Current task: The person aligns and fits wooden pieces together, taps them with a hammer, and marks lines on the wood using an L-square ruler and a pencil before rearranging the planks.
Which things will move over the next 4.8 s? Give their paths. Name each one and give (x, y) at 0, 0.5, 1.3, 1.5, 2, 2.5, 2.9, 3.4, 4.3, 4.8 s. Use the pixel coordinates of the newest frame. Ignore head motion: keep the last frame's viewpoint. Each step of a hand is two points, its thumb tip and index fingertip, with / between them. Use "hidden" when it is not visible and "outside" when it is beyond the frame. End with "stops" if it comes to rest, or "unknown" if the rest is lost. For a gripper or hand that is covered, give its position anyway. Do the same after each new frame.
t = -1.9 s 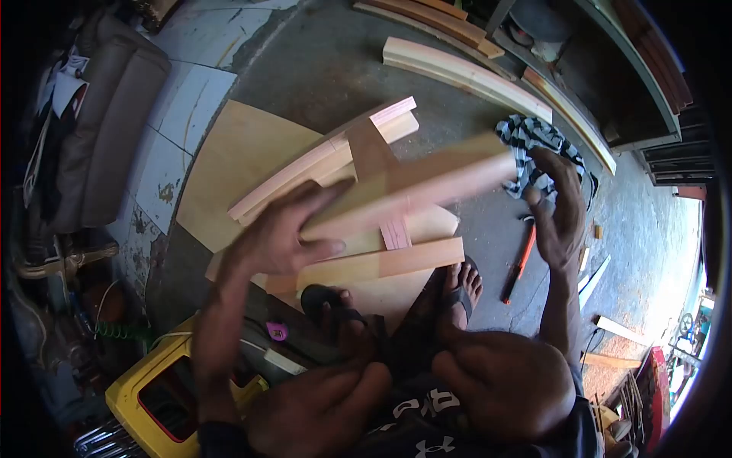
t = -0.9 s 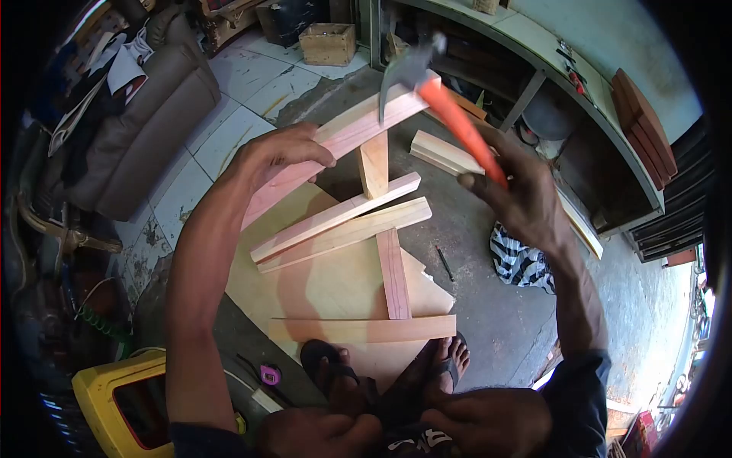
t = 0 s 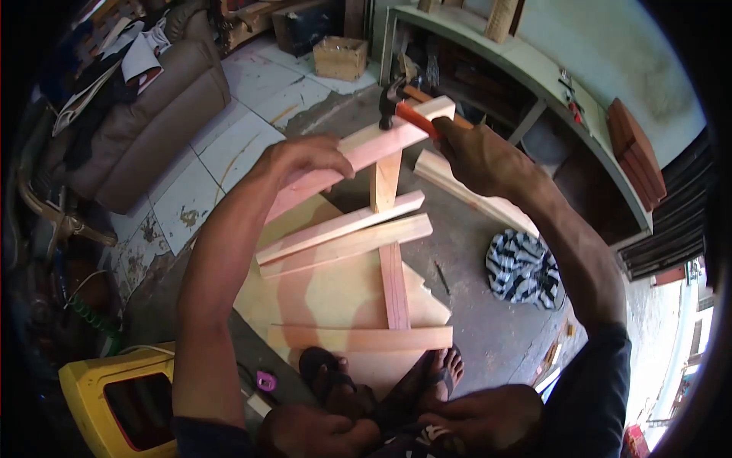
H-shaped wooden frame: (385, 181) (377, 194) (391, 264) (393, 265) (396, 281) stops
claw hammer with orange handle: (415, 119) (473, 178) (488, 326) (487, 339) stops
left hand: (352, 174)/(342, 158) (333, 205)/(327, 179) (374, 339)/(389, 306) (373, 349)/(389, 306) (373, 352)/(391, 323) stops
right hand: (446, 136)/(441, 120) (487, 221)/(491, 196) (475, 339)/(484, 325) (453, 323)/(467, 303) (437, 348)/(442, 322) (436, 343)/(436, 324) (436, 346)/(434, 326) (431, 348)/(432, 324) stops

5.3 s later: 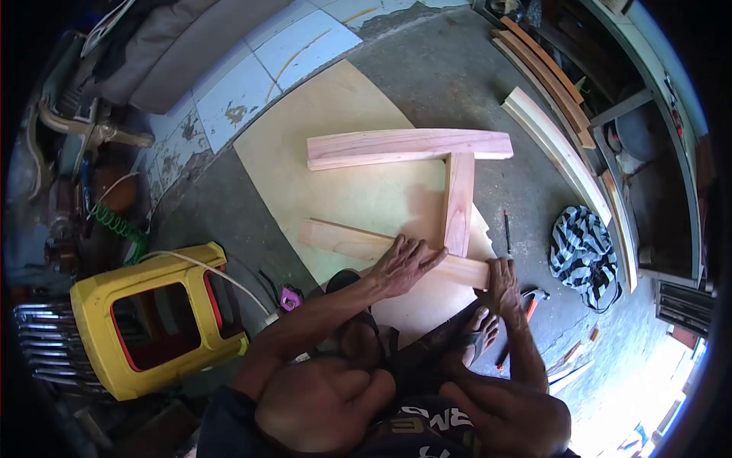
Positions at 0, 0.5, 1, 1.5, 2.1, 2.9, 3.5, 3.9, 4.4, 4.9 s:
H-shaped wooden frame: (460, 204) (459, 190) (459, 190) (437, 188) (391, 112) (377, 138) (377, 188) stops
left hand: (419, 266)/(445, 248) (366, 179)/(365, 137) (323, 166)/(314, 139) (302, 205)/(287, 183) (308, 197)/(281, 182) (404, 259)/(372, 260) (328, 223)/(321, 224) (328, 218)/(321, 223) (304, 212)/(293, 211) (283, 175)/(292, 192)
right hand: (480, 286)/(488, 261) (487, 273)/(493, 245) (486, 273)/(493, 244) (489, 260)/(491, 229) (449, 144)/(472, 116) (441, 186)/(468, 154) (446, 222)/(467, 195) (445, 220)/(465, 196) stops

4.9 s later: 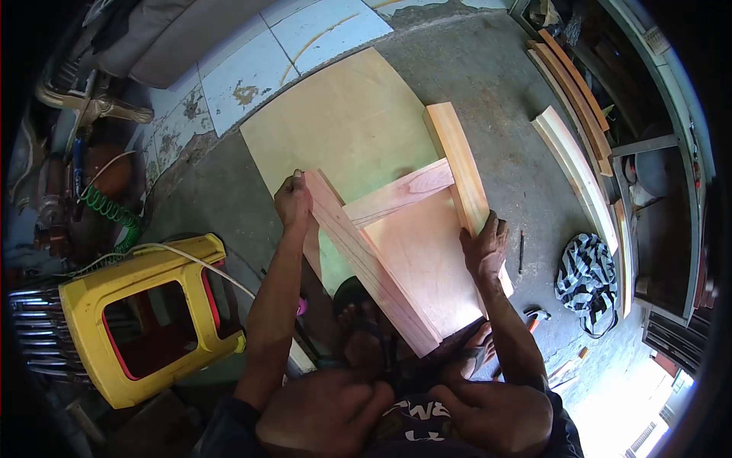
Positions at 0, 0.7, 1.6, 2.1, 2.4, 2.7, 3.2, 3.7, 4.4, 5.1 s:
H-shaped wooden frame: (398, 192) (399, 192) (397, 189) (406, 191) (413, 188) (414, 187) (417, 188) (388, 144) (392, 156) (373, 148)
H-shaped wooden frame: hidden hidden (406, 205) (411, 205) (419, 201) (421, 200) (422, 202) (396, 159) (398, 172) (385, 161)
left hand: (297, 171)/(306, 190) (320, 165)/(307, 173) (322, 170)/(309, 171) (369, 210)/(350, 171) (385, 218)/(370, 195) (385, 220)/(370, 195) (389, 220)/(369, 192) (364, 178)/(343, 147) (411, 301)/(432, 278) (285, 136)/(279, 152)
right hand: (466, 231)/(488, 212) (464, 234)/(490, 212) (467, 249)/(492, 234) (476, 287)/(502, 271) (475, 287)/(499, 273) (473, 286)/(498, 273) (480, 293)/(505, 282) (475, 243)/(501, 229) stops

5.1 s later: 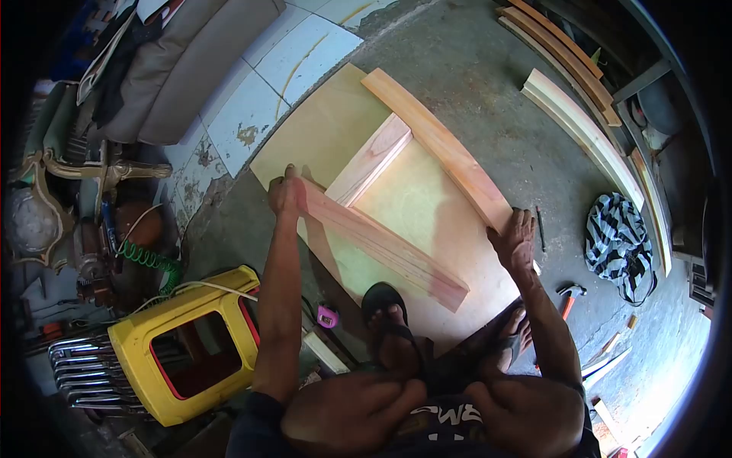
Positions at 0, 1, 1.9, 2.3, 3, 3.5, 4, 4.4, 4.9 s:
H-shaped wooden frame: (367, 159) (368, 160) (366, 159) (366, 159) (366, 159) (367, 162) (334, 179) (331, 201) (370, 184)
H-shaped wooden frame: (382, 168) (382, 168) (379, 171) (379, 171) (379, 171) (382, 169) (354, 178) (329, 134) (336, 144)
left hand: (286, 166)/(286, 182) (297, 172)/(292, 178) (353, 223)/(338, 203) (413, 271)/(408, 249) (422, 257)/(420, 218) (315, 233)/(325, 183) (312, 255)/(310, 227) (381, 261)/(357, 250) (412, 223)/(405, 210)
right hand: (490, 229)/(511, 211) (491, 230)/(511, 210) (511, 255)/(544, 230) (517, 281)/(527, 273) (516, 278)/(525, 270) (453, 327)/(470, 283) (480, 249)/(488, 202) (446, 250)/(456, 215) (420, 227)/(455, 182)

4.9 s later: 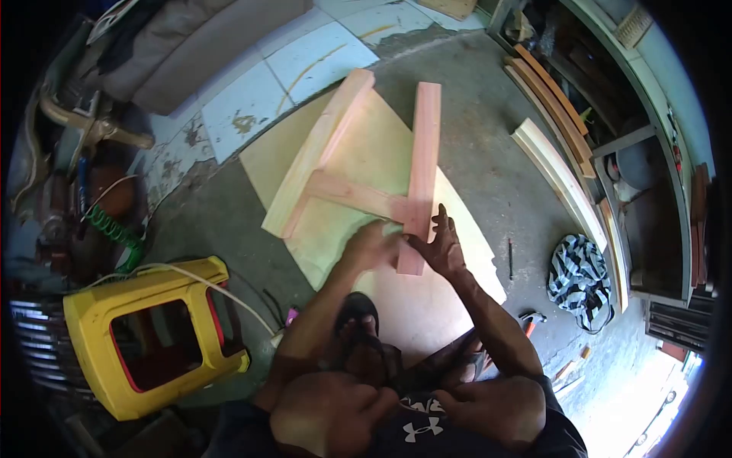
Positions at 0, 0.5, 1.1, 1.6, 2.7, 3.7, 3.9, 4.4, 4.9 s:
H-shaped wooden frame: (358, 196) (373, 219) (402, 274) (402, 302) (424, 307) (422, 306) (418, 305) (423, 305) (413, 305)
H-shaped wooden frame: (332, 151) (373, 230) (406, 281) (348, 292) (422, 313) (421, 314) (418, 313) (424, 312) (355, 285)
left hand: (397, 238)/(391, 226) (329, 260)/(298, 247) (376, 328)/(346, 330) (391, 354)/(369, 362) (404, 357)/(382, 362) (399, 355)/(386, 357) (387, 356)/(366, 359) (404, 356)/(373, 361) (366, 353)/(353, 352)
right hand: (404, 243)/(442, 207) (433, 251)/(452, 220) (469, 269)/(477, 243) (514, 281)/(516, 255) (492, 309)/(507, 287) (492, 315)/(515, 282) (496, 320)/(519, 287) (497, 314)/(512, 288) (493, 314)/(510, 287)

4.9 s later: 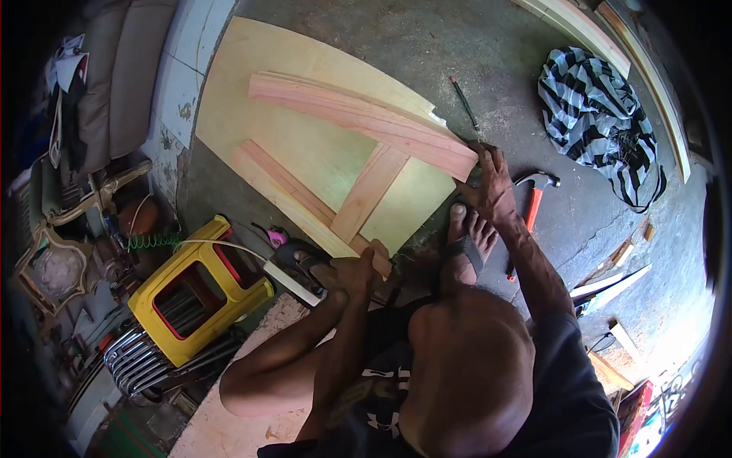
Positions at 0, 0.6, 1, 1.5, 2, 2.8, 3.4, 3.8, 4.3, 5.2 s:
H-shaped wooden frame: (368, 192) (342, 161) (334, 150) (332, 151) (335, 153) (371, 188) (361, 197) (361, 197) (361, 197) (367, 192)
H-shaped wooden frame: (300, 192) (358, 165) (349, 154) (351, 156) (348, 158) (299, 193) (350, 201) (389, 208) stops
left hand: (351, 252)/(339, 254) (351, 220)/(341, 235) (344, 212)/(337, 225) (345, 207)/(333, 221) (343, 214)/(338, 229) (368, 244)/(342, 258) (183, 360)/(180, 342) (320, 285)/(326, 275) (332, 274)/(338, 266) (355, 275)/(325, 239)
right hand: (461, 184)/(472, 143) (433, 135)/(444, 101) (423, 123)/(435, 86) (427, 128)/(441, 86) (425, 125)/(432, 90) (458, 182)/(471, 149) (439, 181)/(446, 143) (402, 247)/(398, 234) (420, 244)/(413, 231) (476, 261)/(479, 256)

